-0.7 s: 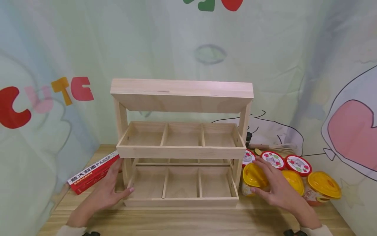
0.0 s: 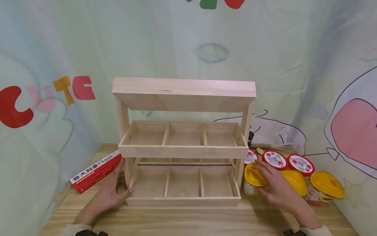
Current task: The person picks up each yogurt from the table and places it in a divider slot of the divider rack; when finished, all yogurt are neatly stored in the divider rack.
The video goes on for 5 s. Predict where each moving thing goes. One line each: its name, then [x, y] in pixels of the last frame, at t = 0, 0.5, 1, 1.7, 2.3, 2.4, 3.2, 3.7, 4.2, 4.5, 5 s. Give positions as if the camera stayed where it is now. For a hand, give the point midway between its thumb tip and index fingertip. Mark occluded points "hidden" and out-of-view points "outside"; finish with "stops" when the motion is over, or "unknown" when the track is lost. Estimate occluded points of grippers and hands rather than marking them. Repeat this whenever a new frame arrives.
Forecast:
yellow-lidded yogurt cup: [255, 178] [258, 177] [262, 176] [249, 180] [236, 181] [235, 181] [217, 180] [205, 180] [195, 179] [189, 180] [183, 178]
right hand: [245, 179] [248, 177] [251, 176] [239, 181] [227, 179] [225, 180] [209, 180] [196, 180] [187, 178] [182, 179] [175, 177]

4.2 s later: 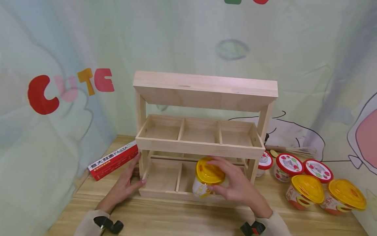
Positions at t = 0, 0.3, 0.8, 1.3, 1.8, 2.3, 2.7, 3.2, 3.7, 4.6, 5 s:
yellow-lidded yogurt cup: [208, 176] [203, 176] [196, 174] [189, 172] [182, 172] [176, 171] [173, 170] [168, 173] [163, 174] [161, 176] [160, 175]
right hand: [200, 175] [195, 175] [188, 173] [182, 171] [175, 170] [169, 168] [165, 168] [161, 172] [155, 175] [153, 177] [156, 176]

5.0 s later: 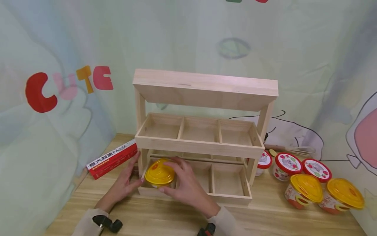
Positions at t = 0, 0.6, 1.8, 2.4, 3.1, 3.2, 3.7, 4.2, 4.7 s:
right hand: [156, 175] [184, 175] [222, 176] [244, 175] [275, 177] [278, 178] [292, 182] [295, 184] [292, 189]

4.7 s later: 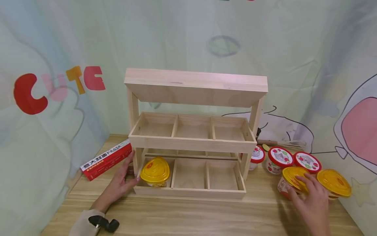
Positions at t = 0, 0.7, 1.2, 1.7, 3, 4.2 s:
yellow-lidded yogurt cup: [294, 183] [294, 183] [292, 180] [283, 179] [253, 175] [229, 170]
right hand: [284, 181] [284, 181] [283, 180] [274, 178] [244, 177] [221, 174]

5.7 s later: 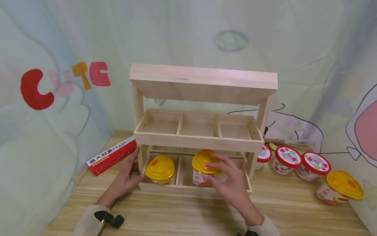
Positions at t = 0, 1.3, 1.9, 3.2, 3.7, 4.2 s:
yellow-lidded yogurt cup: [206, 167] [195, 171] stops
right hand: [198, 171] [189, 180] [194, 175] [238, 176] [255, 175] [273, 173]

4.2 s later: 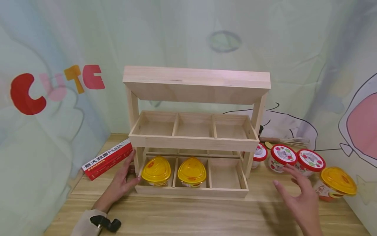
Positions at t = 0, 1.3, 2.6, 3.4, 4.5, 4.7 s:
yellow-lidded yogurt cup: [335, 184] [335, 184] [334, 184] [333, 183] [317, 173] [312, 172]
right hand: [269, 172] [321, 172] [328, 179] [330, 180] [313, 173] [306, 173]

